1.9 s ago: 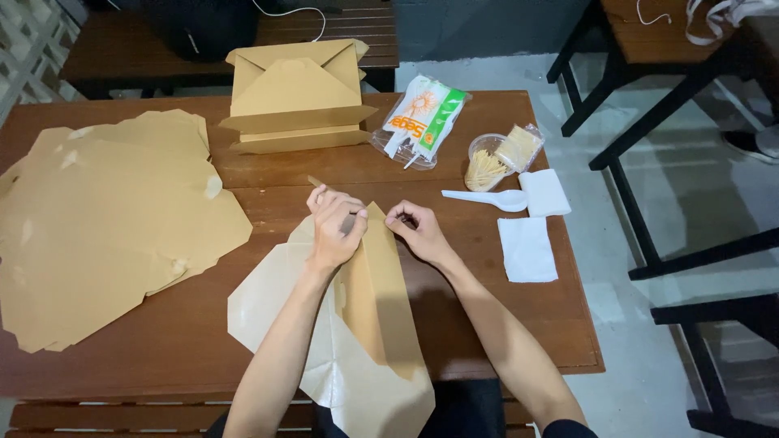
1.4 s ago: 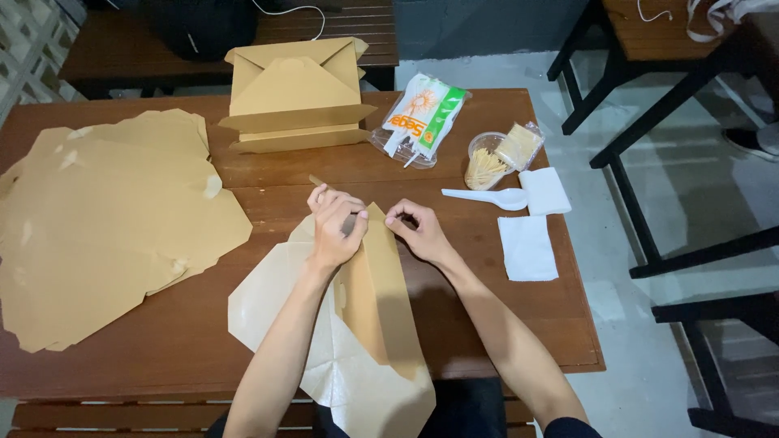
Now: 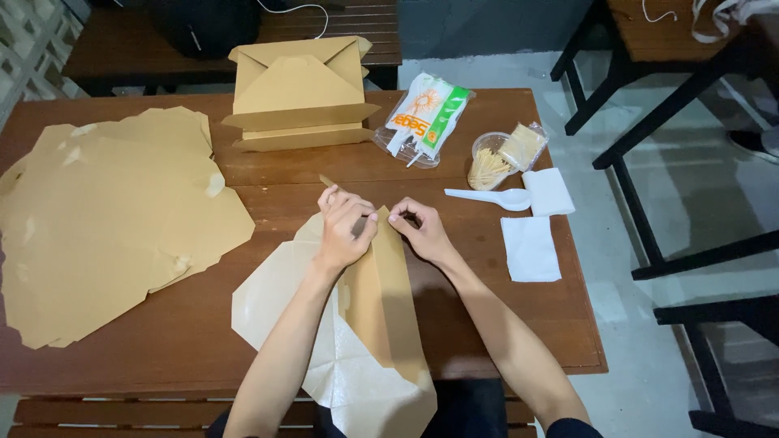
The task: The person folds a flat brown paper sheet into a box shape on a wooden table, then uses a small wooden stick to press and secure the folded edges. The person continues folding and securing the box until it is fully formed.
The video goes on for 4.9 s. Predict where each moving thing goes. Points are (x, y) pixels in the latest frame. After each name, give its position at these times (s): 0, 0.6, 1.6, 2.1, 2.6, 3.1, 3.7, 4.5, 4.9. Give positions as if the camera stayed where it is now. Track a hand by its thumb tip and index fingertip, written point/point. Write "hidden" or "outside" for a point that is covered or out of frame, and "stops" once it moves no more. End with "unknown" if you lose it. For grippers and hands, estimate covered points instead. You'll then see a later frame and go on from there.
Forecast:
brown paper box blank being folded: (349, 311) (350, 312) (351, 311) (350, 311) (351, 311) (349, 311) (340, 299) (335, 297) (352, 306)
left hand: (376, 213)/(372, 221) (379, 214)/(375, 222) (385, 218)/(379, 223) (386, 219)/(382, 224) (388, 219)/(383, 225) (372, 207)/(371, 217) (432, 326)/(459, 303) (431, 264)/(423, 262) (402, 206)/(383, 190)

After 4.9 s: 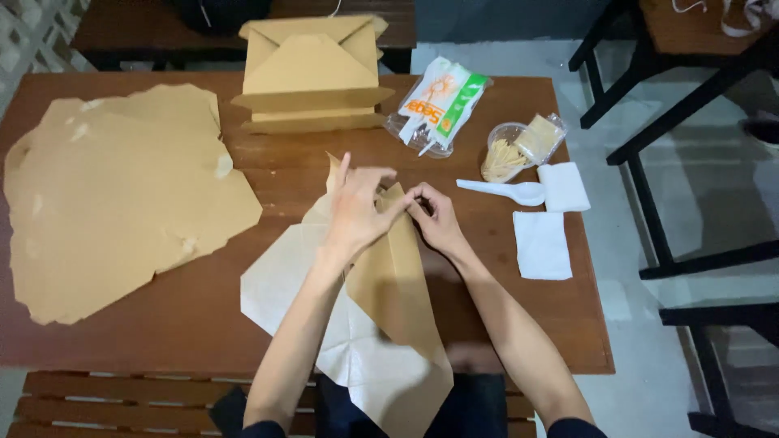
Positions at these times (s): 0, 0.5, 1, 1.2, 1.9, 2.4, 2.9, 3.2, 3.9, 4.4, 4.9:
brown paper box blank being folded: (358, 296) (358, 300) (358, 300) (358, 300) (358, 300) (360, 300) (362, 303) (361, 302) (362, 246) (358, 242) (353, 244)
left hand: (413, 196)/(394, 179) (392, 198)/(388, 199) (390, 199)/(386, 203) (389, 198)/(385, 203) (392, 200)/(388, 205) (396, 202)/(392, 207) (403, 208)/(399, 211) (400, 204)/(395, 209) (279, 166)/(283, 170) (268, 163)/(269, 167) (375, 214)/(374, 178)
right hand: (405, 201)/(403, 204) (403, 202)/(404, 205) (404, 202)/(405, 205) (403, 203)/(403, 205) (403, 202)/(403, 205) (404, 201)/(404, 205) (405, 201)/(405, 204) (406, 196)/(403, 192) (426, 207)/(415, 217) (441, 212)/(414, 195) (437, 218)/(411, 201)

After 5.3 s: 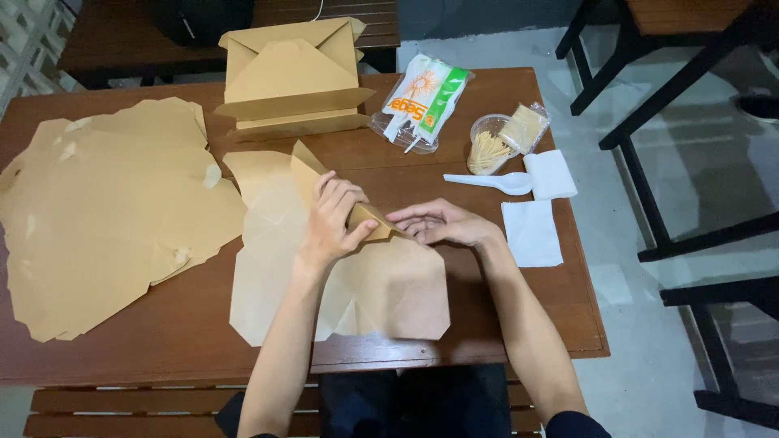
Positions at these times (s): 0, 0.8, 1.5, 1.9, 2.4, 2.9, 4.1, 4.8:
brown paper box blank being folded: (337, 249) (332, 252) (334, 251) (341, 250) (323, 249) (320, 248) (351, 310) (344, 301)
left hand: (378, 225)/(366, 205) (380, 238)/(364, 193) (388, 208)/(383, 205) (397, 206)/(394, 198) (387, 209)/(391, 188) (389, 238)/(392, 204) (416, 226)/(394, 231) (398, 204)/(391, 210)
right hand: (418, 243)/(389, 218) (418, 259)/(387, 222) (423, 234)/(411, 222) (429, 203)/(418, 203) (406, 208)/(409, 204) (405, 217)/(407, 214) (406, 212)/(403, 205) (404, 208)/(402, 197)

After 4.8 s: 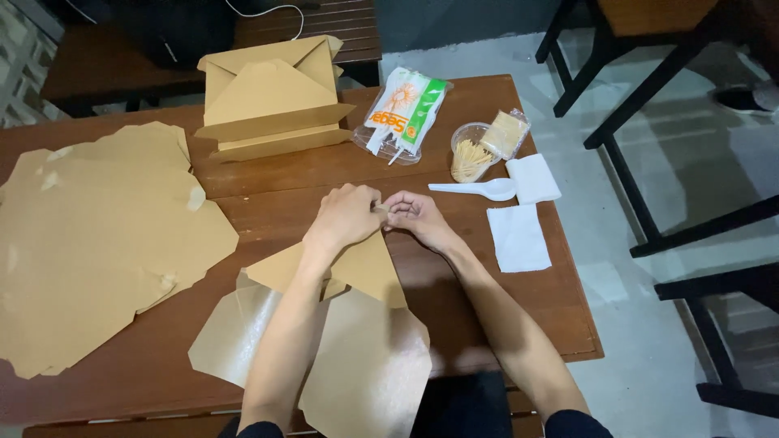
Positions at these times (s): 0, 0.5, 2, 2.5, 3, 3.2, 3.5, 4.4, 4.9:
left hand: (380, 215)/(374, 221) (373, 215)/(365, 224) (369, 219)/(363, 232) (370, 219)/(362, 233) (372, 219)/(364, 232) stops
right hand: (387, 219)/(385, 208) (377, 229)/(379, 229) (377, 223)/(378, 224) (379, 218)/(378, 222) (378, 219)/(379, 222) (382, 216)/(382, 220) (383, 215)/(383, 216) (379, 218)/(379, 220) (380, 222)/(380, 223)

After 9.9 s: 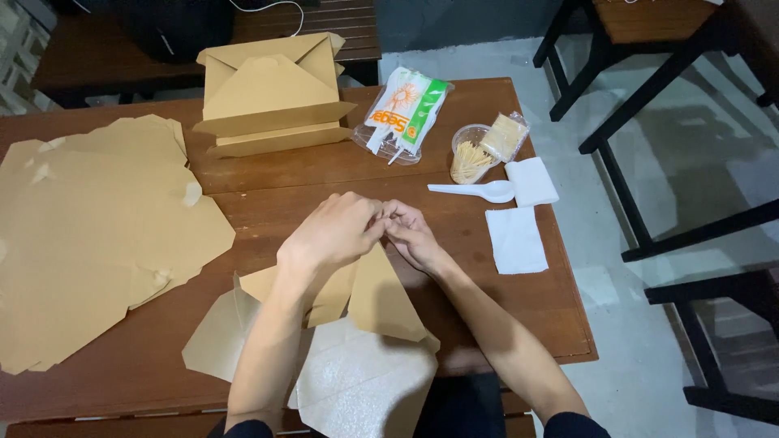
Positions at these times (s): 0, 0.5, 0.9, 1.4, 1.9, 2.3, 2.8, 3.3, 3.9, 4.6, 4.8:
brown paper box blank being folded: (330, 326) (330, 326) (330, 327) (330, 326) (328, 325) (327, 320) (362, 259) (385, 274) (370, 301) (380, 331) (378, 338)
left hand: (380, 224)/(365, 236) (382, 221)/(366, 236) (381, 224)/(367, 237) (379, 222)/(365, 237) (373, 218)/(357, 232) (364, 209)/(349, 219) (272, 153)/(278, 163) (299, 187)/(293, 196) (360, 202)/(361, 189) (378, 221)/(373, 229) (369, 224)/(368, 227)
right hand: (382, 222)/(384, 221) (385, 219)/(385, 218) (387, 217)/(387, 218) (386, 222)/(384, 220) (377, 229)/(378, 227) (372, 231)/(364, 228) (411, 217)/(373, 208) (418, 186)/(399, 171) (398, 195)/(387, 191) (378, 224)/(379, 231) (371, 230)/(371, 232)

